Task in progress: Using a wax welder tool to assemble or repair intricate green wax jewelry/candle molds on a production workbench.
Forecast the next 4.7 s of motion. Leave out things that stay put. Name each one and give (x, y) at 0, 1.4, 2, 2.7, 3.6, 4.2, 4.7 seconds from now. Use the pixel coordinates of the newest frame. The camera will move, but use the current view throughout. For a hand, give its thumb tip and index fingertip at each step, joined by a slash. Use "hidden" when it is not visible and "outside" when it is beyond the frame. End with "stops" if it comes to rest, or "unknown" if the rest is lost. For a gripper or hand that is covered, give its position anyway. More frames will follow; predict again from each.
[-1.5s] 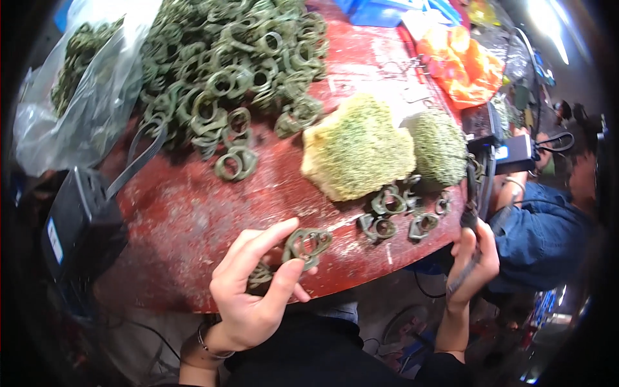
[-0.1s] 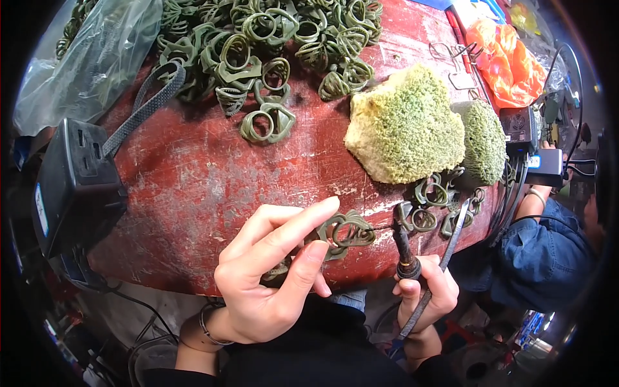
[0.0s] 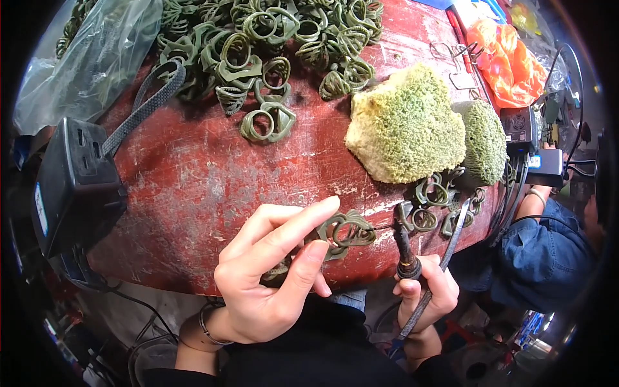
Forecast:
black wax welder pen: (405, 252) hidden (409, 255) (417, 257) (409, 257) (410, 257) (417, 260)
left hand: (321, 244)/(331, 203) (318, 240)/(324, 199) (310, 234)/(317, 192) (317, 243)/(322, 199) (322, 244)/(332, 204) stops

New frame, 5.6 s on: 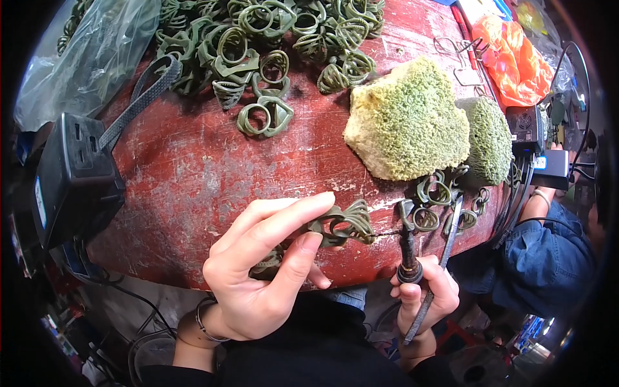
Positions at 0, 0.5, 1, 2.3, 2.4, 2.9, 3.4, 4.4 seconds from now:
black wax welder pen: (411, 260) (408, 259) (410, 260) (426, 257) (428, 257) (427, 254) (434, 265) (419, 240)
thin metal scraper blade: (440, 271) (440, 271) (441, 271) (441, 275) (443, 276) (441, 277) (447, 289) (442, 269)
green wax ring mold: (343, 225) (341, 223) (342, 222) (338, 230) (341, 233) (329, 248) (319, 250) (229, 282)
green wax ring mold: (267, 262) (266, 261) (266, 260) (263, 254) (267, 256) (254, 260) (251, 262) (225, 310)
left hand: (305, 237)/(319, 197) (310, 236)/(321, 195) (310, 235)/(320, 193) (310, 235)/(315, 192) (313, 241)/(318, 197) (306, 245)/(314, 208) (299, 260)/(306, 215) (227, 277)/(267, 271)

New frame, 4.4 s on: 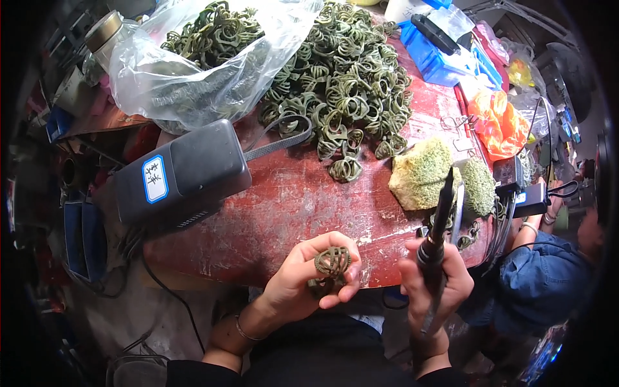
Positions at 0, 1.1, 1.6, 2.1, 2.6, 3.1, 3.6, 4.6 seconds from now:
black wax welder pen: (436, 232) (474, 245) (478, 251) (448, 242) (445, 262) (459, 261) (450, 266) (456, 269)
thin metal scraper blade: (451, 247) (454, 247) (465, 250) (458, 276) (458, 270) (452, 256) (440, 260) (440, 261)
green wax ring mold: (332, 262) (368, 286) (380, 281) (381, 274) (380, 284) (373, 281) (370, 276) (381, 294)
green wax ring mold: (344, 170) (381, 252) (387, 249) (382, 247) (393, 252) (396, 262) (393, 263) (401, 268)
green wax ring mold: (324, 284) (341, 273) (352, 269) (351, 267) (356, 271) (359, 272) (355, 271) (357, 282)
left hand: (335, 255)/(356, 254) (381, 279)/(384, 232) (395, 273)/(387, 237) (389, 267)/(384, 224) (399, 274)/(392, 228) (400, 272)/(397, 254) (393, 264)/(398, 264) (405, 292)/(396, 252)
right hand: (401, 261)/(413, 248) (426, 275)/(417, 259) (430, 268)/(427, 252) (442, 257)/(446, 255) (418, 281)/(427, 264) (413, 270)/(422, 244) (403, 281)/(409, 257) (402, 277)/(409, 271)

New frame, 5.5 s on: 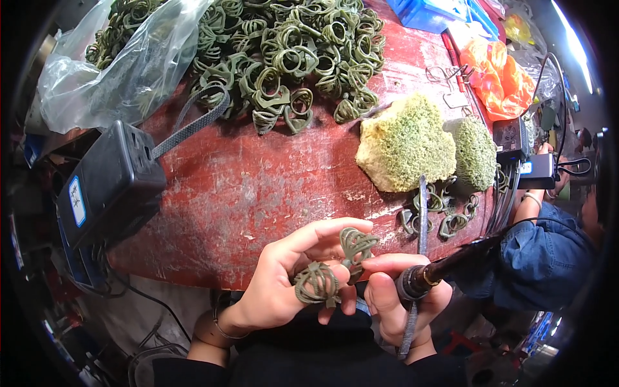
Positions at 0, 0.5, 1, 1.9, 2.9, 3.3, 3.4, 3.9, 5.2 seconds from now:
black wax welder pen: (433, 274) (440, 275) (477, 262) (499, 302) (504, 300) (502, 292) (501, 291) (507, 290) (483, 211)
thin metal scraper blade: (421, 261) (423, 261) (449, 246) (437, 282) (448, 277) (447, 274) (448, 270) (457, 269) (488, 237)
green wax ring mold: (317, 284) (303, 269) (310, 277) (342, 288) (328, 286) (333, 286) (335, 286) (329, 279) (311, 276)
green wax ring mold: (357, 252) (354, 258) (354, 257) (368, 261) (361, 262) (357, 259) (359, 260) (358, 257) (345, 250)
green wax ring mold: (313, 295) (312, 299) (310, 301) (318, 275) (316, 273) (314, 270) (317, 270) (315, 267) hidden
left hand: (360, 273)/(357, 224) (341, 249)/(366, 238) (349, 262)/(362, 239) (368, 283)/(365, 236) (369, 278)/(364, 234) (364, 277)/(365, 225) (364, 281)/(367, 230) (359, 272)/(367, 229) (334, 264)/(338, 207)
right hand: (365, 281)/(372, 266) (365, 283)/(376, 267) (423, 270)/(412, 254) (458, 293)/(430, 269) (472, 278)/(443, 262) (463, 275)/(437, 262) (468, 270)/(439, 258) (478, 268)/(447, 256) (471, 224)/(482, 222)

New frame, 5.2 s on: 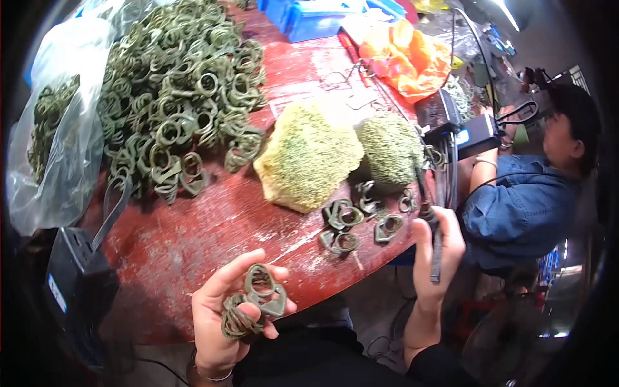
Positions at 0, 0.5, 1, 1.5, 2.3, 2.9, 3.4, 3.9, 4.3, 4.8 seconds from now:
black wax welder pen: (426, 203) (412, 203) (341, 281) stops
thin metal scraper blade: (438, 227) (429, 230) (373, 278) stops
green wax ring mold: (239, 318) (254, 321) (270, 316) stops
green wax ring mold: (265, 290) (272, 288) (278, 280) stops
left hand: (251, 307)/(254, 250) (277, 308)/(259, 254) (289, 303)/(267, 253) (290, 306)/(265, 256) (292, 305)/(266, 255) (292, 304)/(265, 254) (288, 305)/(259, 251) unknown
right hand: (414, 220)/(428, 214) (409, 221)/(420, 217) (326, 303)/(348, 280) stops

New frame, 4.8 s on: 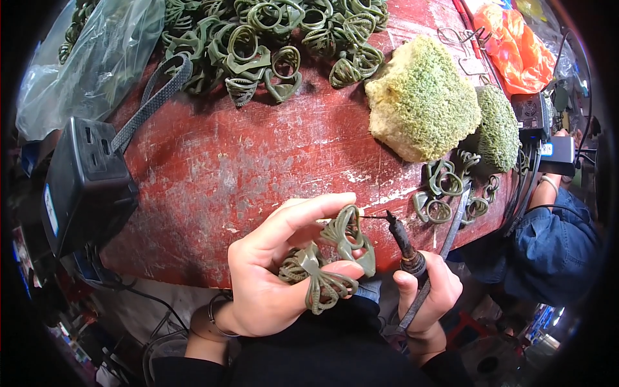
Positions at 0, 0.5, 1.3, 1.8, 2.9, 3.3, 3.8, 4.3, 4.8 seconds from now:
black wax welder pen: (408, 252) (413, 254) (492, 199) (486, 196) (404, 247) (404, 249) (520, 287) (521, 258) (505, 292)
thin metal scraper blade: (441, 259) (442, 261) (501, 240) (500, 234) (441, 256) (442, 256) (483, 266) (478, 250) (468, 266)
green wax ring mold: (327, 286) (327, 287) (302, 265) (311, 289) (314, 289) (303, 283) (307, 287) (307, 285) (313, 285)
green wax ring mold: (350, 238) (350, 240) (349, 238) (336, 232) (337, 236) (335, 234) (335, 235) (337, 243) (337, 243)
left hand: (360, 273)/(342, 199) (362, 275)/(344, 201) (333, 245)/(340, 189) (356, 266)/(336, 182) (358, 262)/(344, 202) (343, 253)/(348, 200) (351, 263)/(343, 202) (347, 269)/(352, 218) (346, 273)/(349, 220)
right hand: (385, 270)/(412, 256) (387, 272)/(413, 257) (482, 218)/(492, 213) (473, 216)/(487, 212) (386, 270)/(411, 250) (380, 276)/(413, 253) (540, 289)/(474, 303) (472, 239)/(457, 231) (417, 265)/(419, 249)

